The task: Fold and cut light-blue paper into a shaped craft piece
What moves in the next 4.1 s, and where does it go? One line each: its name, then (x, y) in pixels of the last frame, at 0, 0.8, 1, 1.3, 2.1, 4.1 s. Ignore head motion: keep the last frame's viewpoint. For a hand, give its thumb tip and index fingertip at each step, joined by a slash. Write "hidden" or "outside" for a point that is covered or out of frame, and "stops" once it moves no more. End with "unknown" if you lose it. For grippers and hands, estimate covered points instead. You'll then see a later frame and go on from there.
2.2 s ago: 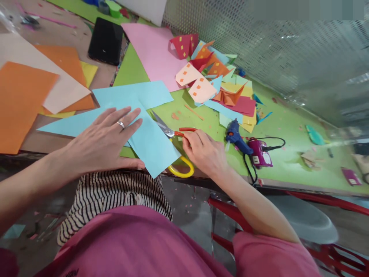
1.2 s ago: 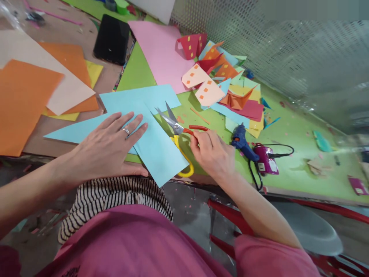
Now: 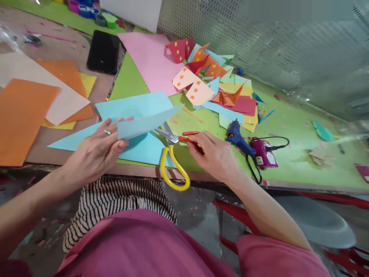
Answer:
red and yellow scissors: (174, 140) (173, 140) (167, 134) (165, 134) (165, 129) (196, 197)
light-blue paper triangle: (130, 145) (132, 144) (92, 134) (85, 136) (113, 145) (93, 163)
light-blue paper strip: (144, 125) (137, 122) (154, 151) (150, 154) (151, 152) (138, 178)
left hand: (125, 140)/(122, 151) (125, 147)/(121, 152) (137, 164)/(147, 130) (133, 169)/(134, 122) (132, 119)/(120, 91) (105, 135)/(98, 137)
right hand: (191, 142)/(189, 142) (190, 141)/(187, 142) (179, 135)/(177, 136) (176, 135)/(176, 136) (180, 130)/(176, 129) (189, 230)/(183, 208)

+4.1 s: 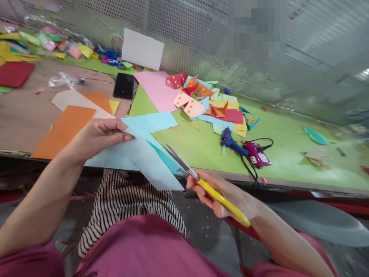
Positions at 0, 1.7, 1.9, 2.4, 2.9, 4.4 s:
red and yellow scissors: (197, 178) (186, 181) (185, 181) (184, 180) (200, 137) (195, 131)
light-blue paper triangle: (126, 154) (134, 166) (134, 166) (132, 169) (133, 131) (145, 109)
light-blue paper strip: (155, 165) (172, 190) (171, 189) (171, 193) (162, 117) (141, 106)
left hand: (134, 135)/(129, 137) (150, 151)/(142, 152) (150, 152)/(140, 153) (149, 156)/(145, 155) (139, 92)/(128, 102) (116, 28)/(114, 66)
right hand: (194, 198)/(189, 191) (201, 201)/(183, 195) (196, 203)/(185, 193) (199, 197)/(186, 199) (196, 136)/(197, 130) (175, 171)/(167, 124)

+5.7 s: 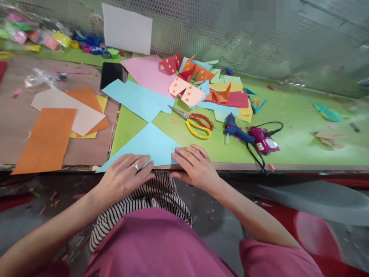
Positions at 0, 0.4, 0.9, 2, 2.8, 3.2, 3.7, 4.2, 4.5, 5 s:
light-blue paper triangle: (147, 144) (154, 141) (156, 139) (156, 137) (154, 138) (155, 135) (155, 138) stops
left hand: (151, 171)/(152, 164) (153, 160)/(159, 158) (143, 156)/(144, 157) (147, 151)/(141, 156) (106, 147)/(99, 152) (161, 176)/(159, 150) (161, 180)/(160, 150) (159, 182)/(163, 152) stops
right hand: (170, 170)/(172, 157) (174, 160)/(167, 158) (168, 153)/(170, 156) (160, 151)/(164, 154) (160, 150)/(164, 154) (161, 149)/(164, 154) (177, 151)/(183, 155) (186, 153)/(194, 156) (191, 155)/(193, 156) (192, 153)/(195, 157)

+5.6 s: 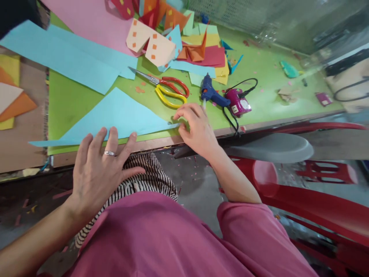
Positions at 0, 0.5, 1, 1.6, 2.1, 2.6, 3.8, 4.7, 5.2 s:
left hand: (139, 164)/(137, 132) (137, 163)/(137, 132) (134, 165)/(115, 129) (78, 158)/(82, 143) (95, 133)/(101, 140) (113, 130)/(109, 135) (129, 156)/(123, 125) (134, 162)/(135, 129) (134, 164)/(132, 130)
right hand: (184, 124)/(173, 119) (142, 155)/(137, 131) (143, 151)/(140, 130) (139, 145)/(139, 129) (137, 132)/(137, 129) (135, 127)/(139, 131) (138, 125)/(146, 130) (163, 126)/(169, 129) (161, 130)/(167, 130)

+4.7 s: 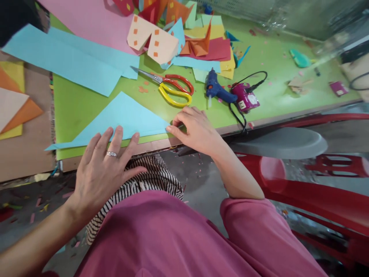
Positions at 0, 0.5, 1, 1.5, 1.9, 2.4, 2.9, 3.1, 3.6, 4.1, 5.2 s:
light-blue paper triangle: (122, 118) (121, 117) (122, 118) (119, 121) (120, 122) (120, 122) (117, 122) (114, 121) (115, 122) (115, 122) (120, 122)
left hand: (141, 164)/(141, 132) (141, 166)/(138, 132) (138, 162)/(134, 129) (129, 145)/(123, 145) (131, 145)/(127, 145) (129, 146)/(125, 145) (127, 161)/(134, 143) (135, 164)/(135, 143) (135, 165)/(138, 139) (131, 167)/(140, 141) (106, 150)/(110, 146)
right hand: (168, 126)/(174, 129) (167, 131)/(172, 131) (165, 132)/(168, 131) (166, 133)/(168, 132) (182, 130)/(184, 130) (156, 134)/(156, 132) (161, 155)/(156, 138) (152, 164)/(151, 138) (174, 132)/(174, 131) (169, 131)/(176, 132) (150, 137)/(153, 136)

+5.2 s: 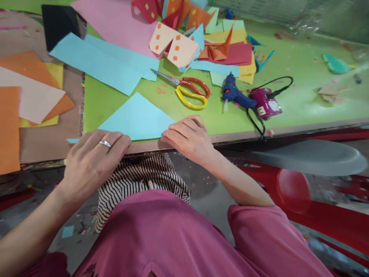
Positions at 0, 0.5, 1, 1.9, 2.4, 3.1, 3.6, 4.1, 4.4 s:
light-blue paper triangle: (137, 120) (136, 120) (135, 119) (129, 122) (130, 122) (142, 114) (140, 117) stops
left hand: (123, 144)/(127, 141) (112, 133)/(108, 140) unknown
right hand: (163, 136)/(166, 136) (160, 131)/(167, 131) (161, 129)/(165, 127) (159, 163)/(160, 136) (184, 147)/(186, 123) (160, 147)/(164, 128) (157, 146)/(163, 127) (156, 149)/(159, 127) (155, 151)/(157, 128)

